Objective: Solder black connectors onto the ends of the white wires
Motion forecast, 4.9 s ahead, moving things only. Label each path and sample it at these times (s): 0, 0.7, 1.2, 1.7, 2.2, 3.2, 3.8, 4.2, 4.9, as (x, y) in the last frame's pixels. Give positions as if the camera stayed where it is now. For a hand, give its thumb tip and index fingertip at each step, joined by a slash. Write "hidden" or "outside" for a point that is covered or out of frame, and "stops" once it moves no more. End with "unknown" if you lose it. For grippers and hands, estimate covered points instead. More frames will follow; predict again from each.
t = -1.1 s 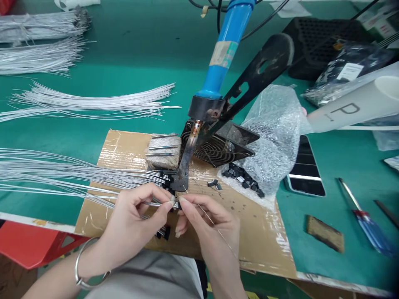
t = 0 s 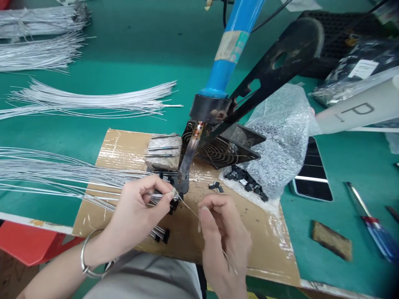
thin solder wire: (211, 233) (223, 233) (225, 230) (222, 223) (222, 224) (223, 228) stops
small black connector: (180, 196) (180, 189) (181, 186) stops
left hand: (172, 194)/(171, 201) (171, 187)/(170, 194) (173, 182)/(171, 187) stops
right hand: (205, 205)/(197, 209) (205, 201)/(204, 233) (197, 192)/(200, 213) (200, 193)/(204, 215) (200, 193)/(203, 215) (196, 190)/(200, 213) stops

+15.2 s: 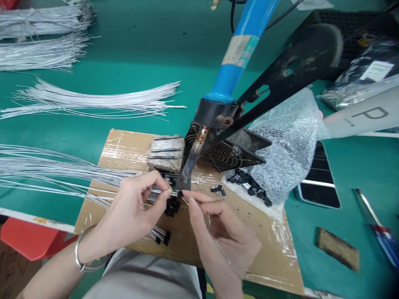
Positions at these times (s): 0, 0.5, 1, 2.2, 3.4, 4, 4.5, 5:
brown cleaning sponge: (338, 248) (338, 248) (338, 248) (201, 199) (241, 204) (321, 244) stops
thin solder wire: (214, 238) (213, 239) (272, 221) (248, 233) hidden hidden hidden (211, 246)
pair of white wires: hidden hidden hidden hidden hidden hidden (88, 119) (56, 172)
bundle of white wires with black connectors: (81, 170) (81, 170) (81, 170) (80, 184) (77, 182) (72, 183) stops
left hand: (165, 192)/(166, 199) (165, 192)/(166, 201) (158, 195)/(163, 202) (142, 208)/(147, 195) (143, 208)/(148, 193) (129, 125)/(131, 126) (116, 112)/(124, 112) (116, 205)/(110, 209)
right hand: (191, 201)/(192, 218) (191, 202)/(192, 220) (322, 228)/(257, 206) (207, 202)/(218, 200) (247, 208)/(263, 204) unknown

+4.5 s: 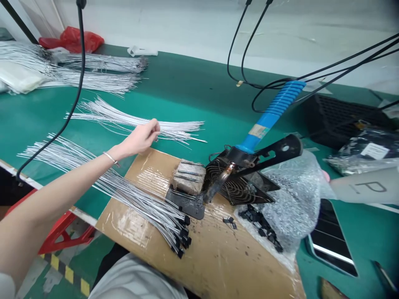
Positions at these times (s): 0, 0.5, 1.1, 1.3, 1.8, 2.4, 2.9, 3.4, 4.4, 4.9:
thin solder wire: hidden (224, 269) (223, 271) (225, 271) (224, 271) (221, 273) (216, 271) (217, 264) (219, 252) (219, 250)
pair of white wires: (134, 133) (117, 167) (132, 200) (133, 203) (134, 205) (134, 206) (134, 206) (135, 205) (136, 201) (137, 202)
left hand: (156, 132)/(161, 134) (151, 206)/(144, 208) (160, 212)/(153, 219) (161, 218)/(154, 224) (162, 219)/(153, 226) (188, 233)/(185, 246) (187, 239)/(186, 251) (185, 230)/(184, 240) (188, 226)/(181, 239) (188, 226)/(182, 238)

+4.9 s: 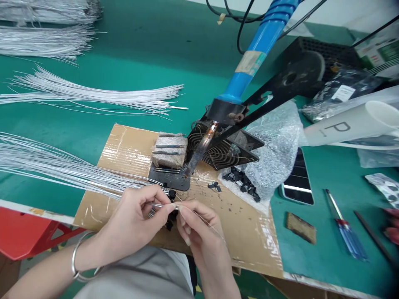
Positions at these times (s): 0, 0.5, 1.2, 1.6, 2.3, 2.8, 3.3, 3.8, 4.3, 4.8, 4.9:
thin solder wire: (203, 219) (206, 223) (209, 227) (209, 227) (205, 218) (209, 221) (211, 226) (214, 231) (234, 229) (249, 228) (250, 229)
left hand: (171, 203)/(167, 216) (170, 200)/(169, 213) (170, 201)/(171, 211) (170, 202)/(172, 213) (171, 206)/(173, 218) (170, 203)/(172, 212) (170, 201)/(171, 212) (170, 202)/(172, 213) (170, 197)/(169, 207) (168, 197)/(171, 202) (168, 197)/(172, 201)
right hand: (182, 207)/(177, 213) (183, 203)/(177, 207) (180, 205)/(176, 207) (181, 205)/(178, 207) (183, 207)/(181, 215) (184, 206)/(180, 211) (186, 206)/(179, 207) (186, 205)/(181, 210) (215, 199)/(194, 197) (220, 189)/(222, 191) (221, 190)/(222, 189)

